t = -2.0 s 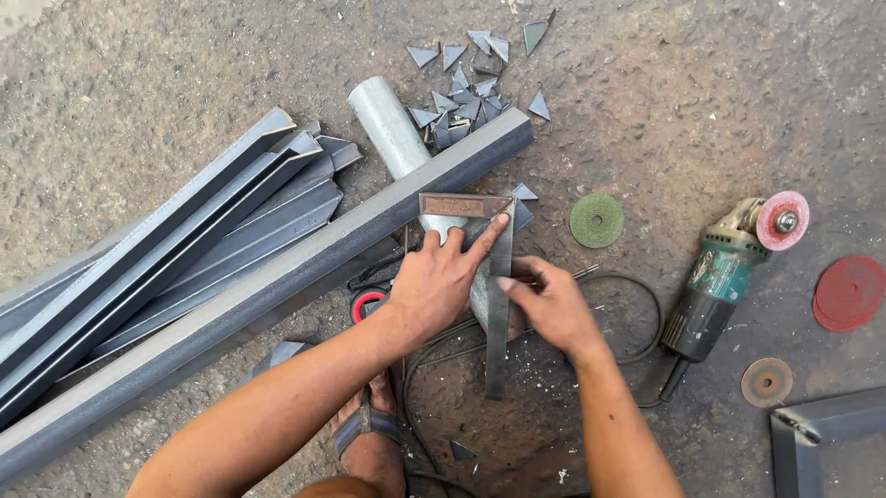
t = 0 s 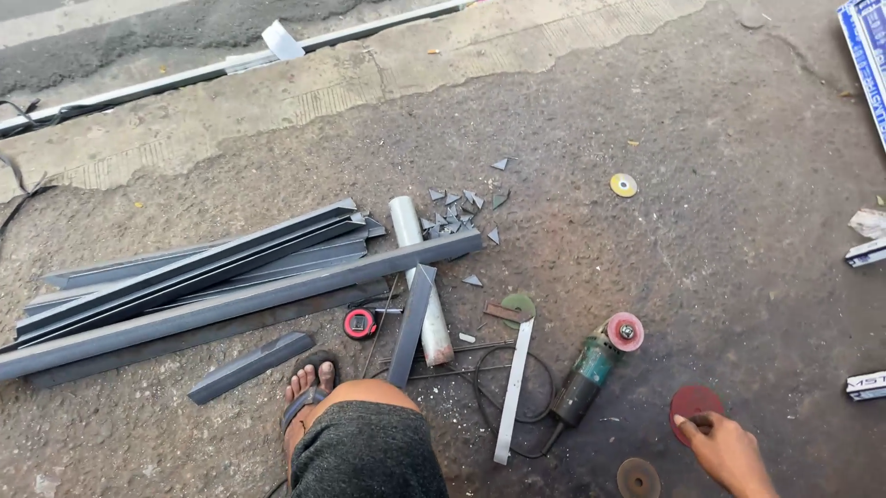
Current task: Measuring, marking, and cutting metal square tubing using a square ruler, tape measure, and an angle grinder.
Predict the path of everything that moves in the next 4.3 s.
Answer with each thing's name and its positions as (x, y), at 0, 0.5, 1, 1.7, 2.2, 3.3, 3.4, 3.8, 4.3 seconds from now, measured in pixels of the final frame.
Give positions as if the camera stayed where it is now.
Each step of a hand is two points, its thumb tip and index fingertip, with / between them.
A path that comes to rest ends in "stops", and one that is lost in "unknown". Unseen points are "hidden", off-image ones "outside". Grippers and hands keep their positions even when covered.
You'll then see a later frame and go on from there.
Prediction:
teal angle grinder: (592, 368) (592, 368) (592, 368) (598, 356) (570, 307) (539, 348) (540, 349) (533, 357) (511, 358)
short grey angle steel workpiece: (411, 325) (411, 325) (411, 325) (411, 325) (411, 325) (427, 309) (433, 307) (431, 313) (427, 312)
right hand: (678, 415)/(687, 432) (647, 407)/(661, 416) (629, 391)/(647, 400) (567, 359)/(583, 362) (513, 303)/(529, 302) (496, 352)/(521, 342) (497, 353)/(521, 344) (493, 364)/(515, 353) (472, 366)/(497, 349)

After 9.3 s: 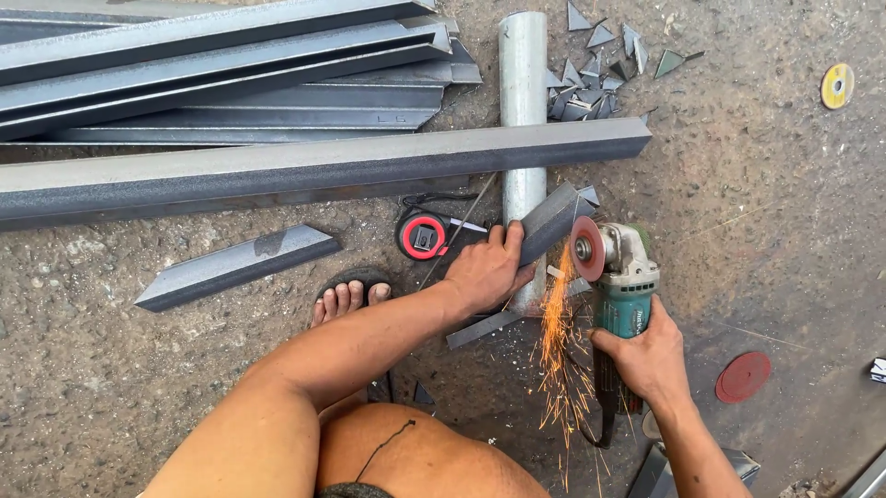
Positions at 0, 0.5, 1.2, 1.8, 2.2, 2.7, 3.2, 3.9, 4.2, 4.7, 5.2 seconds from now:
teal angle grinder: (623, 311) (625, 308) (629, 302) (631, 297) (632, 292) (665, 312) (642, 321) (642, 314) stops
short grey angle steel workpiece: (530, 239) (531, 238) (530, 236) (531, 236) (532, 234) (546, 242) stops
left hand: (535, 271)/(514, 228) (536, 268)/(514, 227) (534, 268)/(513, 226) (534, 268)/(514, 225) (535, 267)/(516, 225) (532, 280)/(524, 238) (533, 276)/(514, 251) (547, 284)/(526, 257) stops
right hand: (592, 339)/(625, 315) (594, 335)/(626, 312) (598, 329)/(630, 305) (599, 325)/(631, 300) (602, 320)/(634, 296) (626, 332)/(663, 312) (608, 342)/(641, 323) (611, 342)/(640, 320) (616, 343)/(644, 321) (613, 346)/(641, 322) (608, 341)/(639, 318)

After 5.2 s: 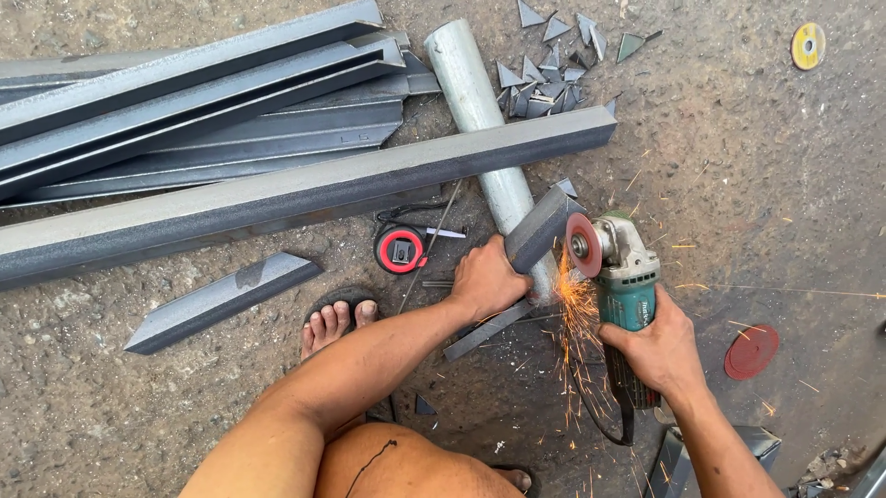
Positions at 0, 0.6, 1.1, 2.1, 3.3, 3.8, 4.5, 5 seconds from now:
teal angle grinder: (629, 304) (632, 295) (632, 292) (634, 286) (632, 302) (632, 291) (633, 299) (632, 299)
right hand: (600, 335)/(630, 308) (602, 328)/(631, 301) (604, 322)/(634, 294) (602, 315)/(634, 285) (596, 329)/(630, 302) (598, 320)/(635, 292) (601, 329)/(635, 297) (602, 332)/(634, 300)

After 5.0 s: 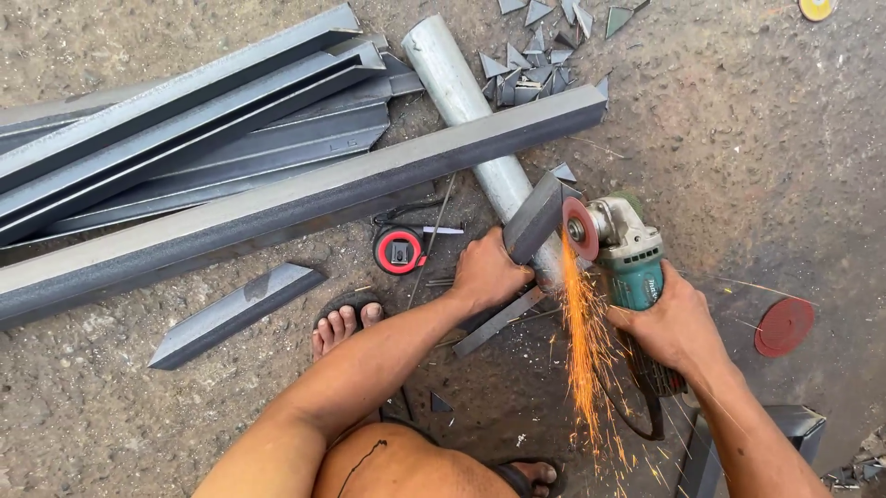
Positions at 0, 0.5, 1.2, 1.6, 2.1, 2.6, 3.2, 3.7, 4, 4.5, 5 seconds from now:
teal angle grinder: (635, 282) (638, 282) (664, 293) (650, 307) stops
short grey angle steel workpiece: (523, 237) (525, 236) (537, 251) stops
left hand: (530, 273)/(510, 252) (528, 275)/(512, 247) (539, 285)/(520, 267) stops
right hand: (606, 319)/(639, 283) (616, 316)/(641, 293) (637, 322)/(666, 303) (628, 336)/(654, 320) (624, 332)/(652, 316) (622, 332)/(648, 315) (620, 332)/(648, 310) (621, 336)/(648, 312) (620, 330)/(648, 309) stops

